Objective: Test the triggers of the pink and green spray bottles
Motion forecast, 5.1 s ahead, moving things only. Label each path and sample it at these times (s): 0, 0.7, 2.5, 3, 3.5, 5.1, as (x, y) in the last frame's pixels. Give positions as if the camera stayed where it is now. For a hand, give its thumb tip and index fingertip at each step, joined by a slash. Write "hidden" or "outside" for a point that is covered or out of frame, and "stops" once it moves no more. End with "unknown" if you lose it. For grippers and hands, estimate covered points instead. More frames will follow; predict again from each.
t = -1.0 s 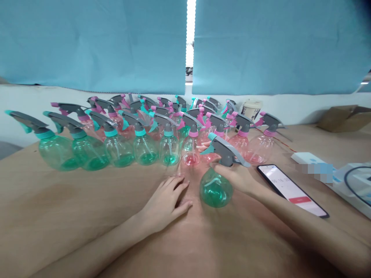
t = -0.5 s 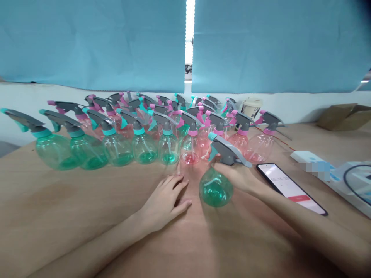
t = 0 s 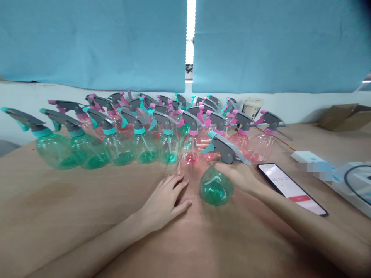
green spray bottle: (217, 177) (200, 190) hidden (34, 157) stops
green spray bottle: (54, 146) (54, 146) (63, 155) (30, 172) (121, 207) (223, 195)
left hand: (190, 202)/(189, 182) (190, 216)/(186, 180) unknown
right hand: (215, 162)/(216, 164) (190, 174)/(180, 153) (21, 137)/(15, 125) outside (79, 196)/(78, 167) (215, 179)/(211, 162)

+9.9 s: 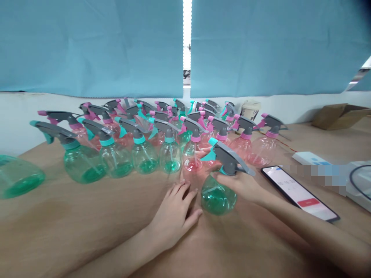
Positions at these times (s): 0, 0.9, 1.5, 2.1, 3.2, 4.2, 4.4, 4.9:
right hand: (216, 176)/(209, 169) (218, 176)/(213, 173) stops

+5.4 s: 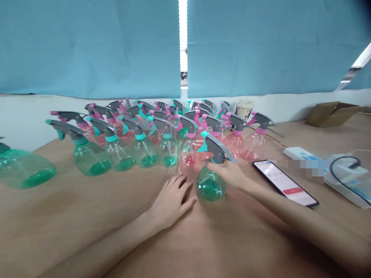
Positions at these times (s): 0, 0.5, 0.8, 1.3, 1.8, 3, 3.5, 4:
right hand: (209, 164)/(213, 166) (209, 164)/(215, 166) (209, 165)/(212, 166) (210, 165)/(217, 166) (210, 164)/(206, 163) unknown

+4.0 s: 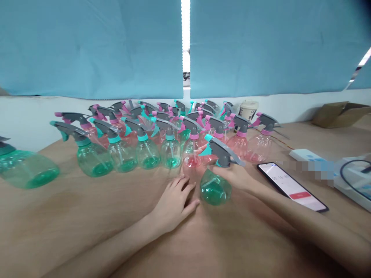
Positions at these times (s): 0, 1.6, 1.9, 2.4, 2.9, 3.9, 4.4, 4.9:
green spray bottle: hidden (212, 181) (183, 197) (37, 250) (21, 218) (63, 167) (61, 162) (61, 162)
green spray bottle: (93, 154) (93, 154) (93, 154) (93, 154) (93, 154) (97, 163) (88, 176) (111, 219)
left hand: (198, 201)/(196, 185) (199, 206)/(199, 183) (179, 228)/(173, 188) (45, 254)/(35, 221) (2, 222)/(10, 208) (58, 166)/(49, 158) (45, 203)/(39, 184) unknown

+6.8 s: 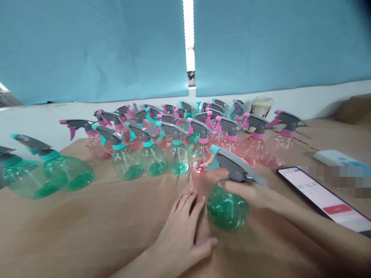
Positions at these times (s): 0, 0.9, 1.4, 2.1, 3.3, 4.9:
right hand: (222, 182)/(217, 179) (221, 182)/(222, 189) (220, 181)/(222, 190) (223, 183)/(224, 186) (225, 183)/(228, 183) (223, 182)/(224, 184)

